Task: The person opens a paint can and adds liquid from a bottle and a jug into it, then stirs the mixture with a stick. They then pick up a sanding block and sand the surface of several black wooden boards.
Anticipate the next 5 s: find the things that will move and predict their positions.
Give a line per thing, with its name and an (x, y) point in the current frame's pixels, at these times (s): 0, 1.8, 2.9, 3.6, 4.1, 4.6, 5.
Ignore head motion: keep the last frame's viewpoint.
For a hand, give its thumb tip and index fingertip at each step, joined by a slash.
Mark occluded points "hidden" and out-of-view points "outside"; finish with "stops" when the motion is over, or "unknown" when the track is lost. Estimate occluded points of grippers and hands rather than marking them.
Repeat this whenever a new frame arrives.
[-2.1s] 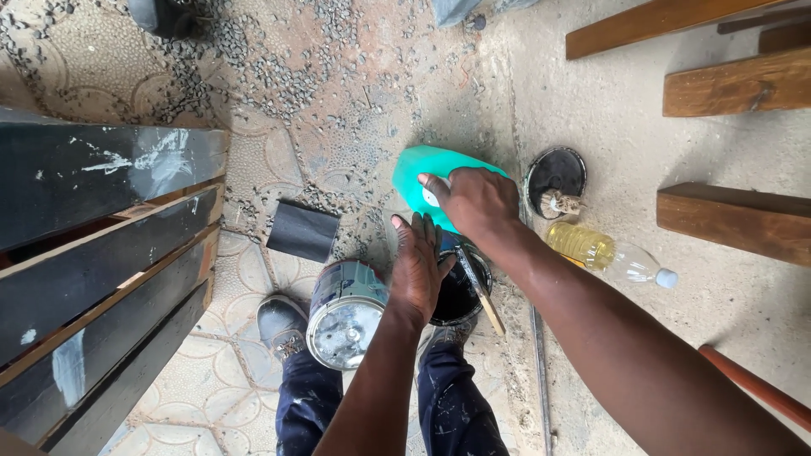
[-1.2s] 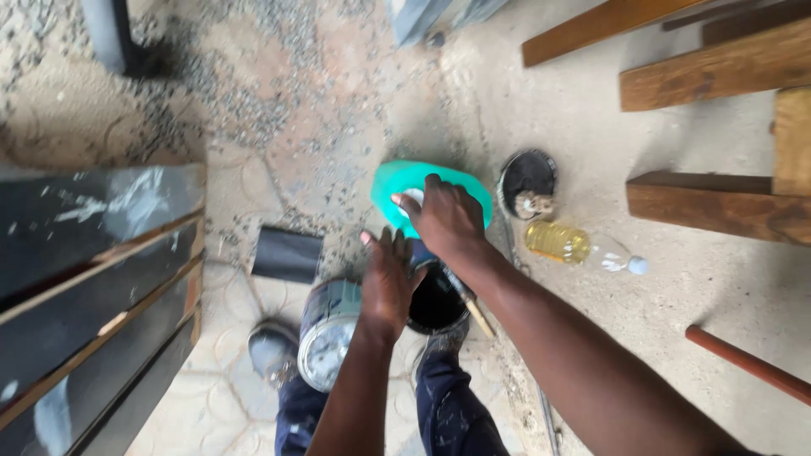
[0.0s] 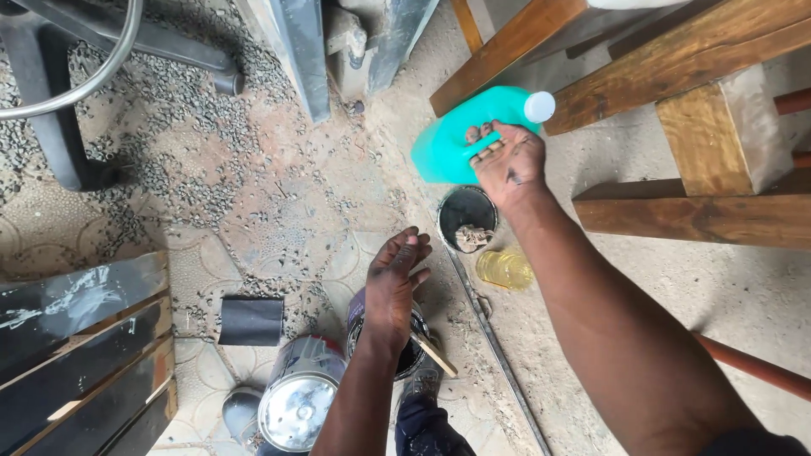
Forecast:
green plastic jug: (475, 134) (453, 166) stops
wooden stirring stick: (431, 351) (385, 330) (374, 310) (357, 304) (359, 332) (361, 332) (345, 325)
left hand: (415, 236)/(419, 230) (345, 402)/(340, 385) (335, 394)/(340, 379) (341, 395)/(348, 408) (332, 397)/(333, 390) stops
right hand: (496, 120)/(499, 124) (402, 360)/(406, 333) (371, 315)/(373, 295) (356, 313)/(356, 301) (362, 335)/(361, 326) (367, 336)/(365, 322) (346, 330)/(339, 313)

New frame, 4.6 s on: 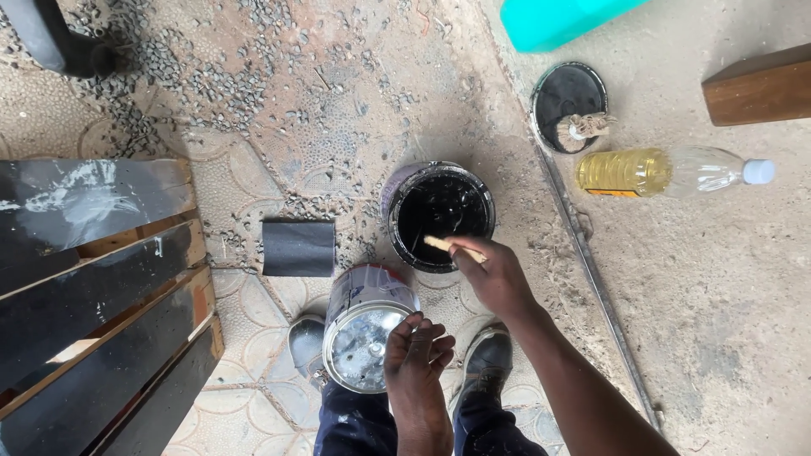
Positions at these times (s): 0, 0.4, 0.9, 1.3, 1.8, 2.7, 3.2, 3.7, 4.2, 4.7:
wooden stirring stick: (450, 247) (429, 238) (452, 200) (458, 201) (471, 227) (417, 239) (450, 205) (445, 257) (421, 245) (439, 212)
right hand: (459, 251)/(452, 235) (431, 244)/(419, 224) (453, 211)/(448, 197) (449, 216)/(442, 205) (462, 229)/(461, 218) (415, 252)/(413, 243) (431, 255)/(427, 250) (439, 257)/(440, 240) (426, 249)/(421, 237) (439, 227)/(436, 211)

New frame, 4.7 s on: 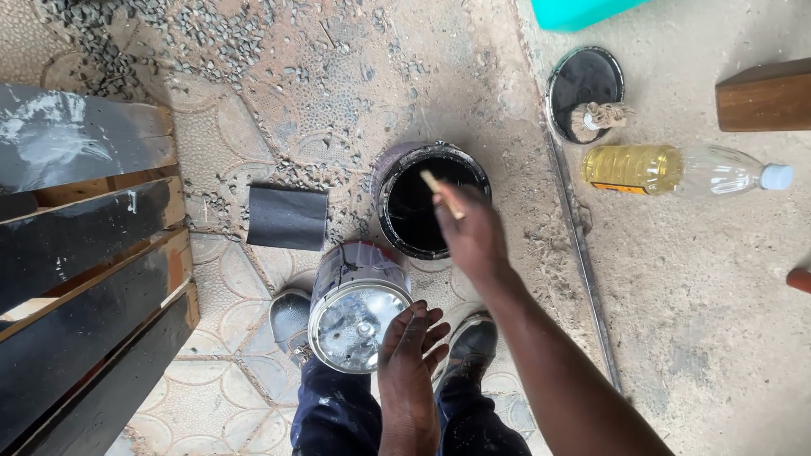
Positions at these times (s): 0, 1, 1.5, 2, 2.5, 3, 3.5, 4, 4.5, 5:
wooden stirring stick: (440, 193) (432, 237) (441, 210) (450, 232) (458, 203) (446, 251) (463, 273) (462, 257) (474, 276) (457, 243)
left hand: (418, 314)/(429, 303) (426, 314)/(437, 314) (419, 319)/(432, 317) (419, 321)/(431, 318) (421, 323)/(433, 319) (430, 322)/(440, 318) (445, 320)/(456, 314) stops
right hand: (439, 207)/(436, 191) (434, 232)/(431, 225) (442, 225)/(439, 210) (455, 240)/(448, 225) (450, 216)/(448, 200) (455, 269)/(450, 247) (489, 323)/(478, 286) (506, 305)/(495, 306) (513, 320)/(501, 338) (496, 305)/(491, 275)

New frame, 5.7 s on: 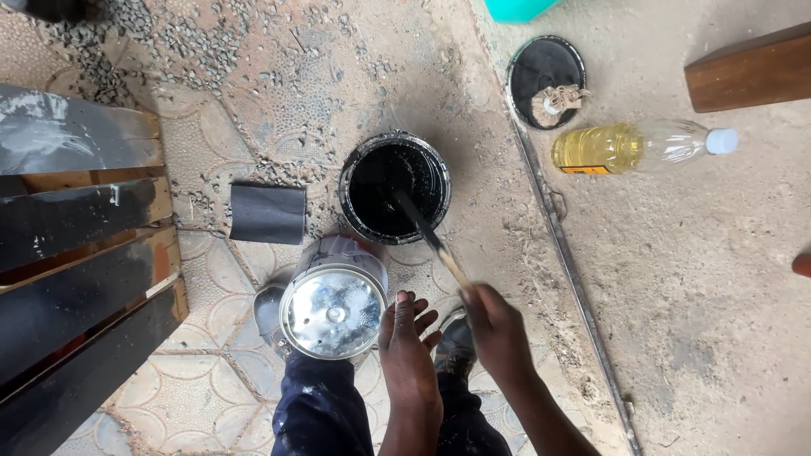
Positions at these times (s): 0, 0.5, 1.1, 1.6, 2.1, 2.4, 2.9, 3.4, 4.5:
wooden stirring stick: (432, 241) (461, 281) (447, 272) (418, 233) (434, 225) (413, 202) (484, 133) (460, 146) (446, 207)
paint can lid with black underside: (546, 81) (546, 81) (546, 81) (546, 81) (546, 81) (546, 81) (546, 81) (542, 98) (464, 139)
bundled beige rag pad: (555, 104) (555, 104) (555, 104) (555, 104) (555, 104) (555, 104) (556, 96) (582, 110) (485, 216)
left hand: (398, 298)/(420, 297) (395, 298)/(416, 295) (391, 291)/(419, 291) (397, 285)/(420, 285) (428, 278)/(431, 276) (447, 254)/(450, 285) (491, 196)/(504, 202) (487, 186)/(486, 197) (469, 214)/(475, 219)
right hand: (466, 294)/(456, 297) (499, 323)/(495, 343) (481, 304)/(490, 340) (456, 272)/(453, 289) (460, 281)/(453, 288) (454, 277)/(459, 296) (549, 100)/(585, 69) (607, 96)/(592, 88) (485, 177)/(496, 175)

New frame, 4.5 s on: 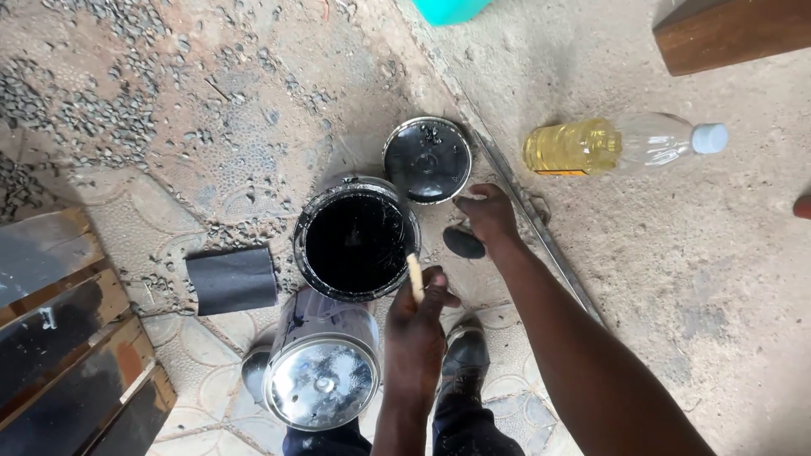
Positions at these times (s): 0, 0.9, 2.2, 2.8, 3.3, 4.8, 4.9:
wooden stirring stick: (413, 269) (378, 233) (336, 264) (337, 232) (320, 256) (305, 240) (305, 240)
paint can lid with black underside: (427, 160) (434, 160) (375, 231) (348, 241) stops
bundled beige rag pad: (465, 237) (470, 217) (438, 299) (381, 233) (379, 242) stops
dark sandpaper sanding block: (232, 280) (232, 280) (232, 280) (232, 280) (232, 280) outside outside
left hand: (439, 277)/(448, 272) (395, 279)/(421, 299) (342, 340)/(325, 312) (353, 308)/(317, 279) (290, 333)/(324, 339) outside outside
right hand: (457, 198)/(469, 191) (462, 176)/(473, 165) (426, 262)/(421, 266) (390, 231)/(386, 224) (325, 345)/(319, 319) outside outside

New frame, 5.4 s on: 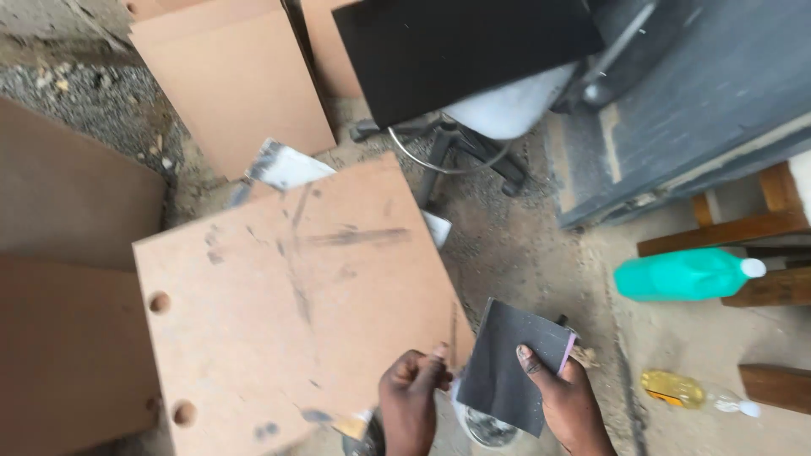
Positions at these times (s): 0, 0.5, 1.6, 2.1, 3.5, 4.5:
dark sandpaper sanding block: (513, 366) (431, 247) (453, 107) (447, 101) (336, 387) (182, 322)
black wooden board: (466, 48) (466, 48) (461, 45) (417, 55) (374, 329) (158, 306)
left hand: (441, 350)/(442, 376) (341, 239)/(351, 264) (394, 97)/(389, 109) (392, 151)/(379, 124) outside outside/(6, 7)
right hand: (519, 351)/(514, 349) (426, 234)/(436, 223) (460, 81)/(465, 82) (449, 75)/(452, 76) (273, 392)/(305, 443) (96, 397)/(100, 404)

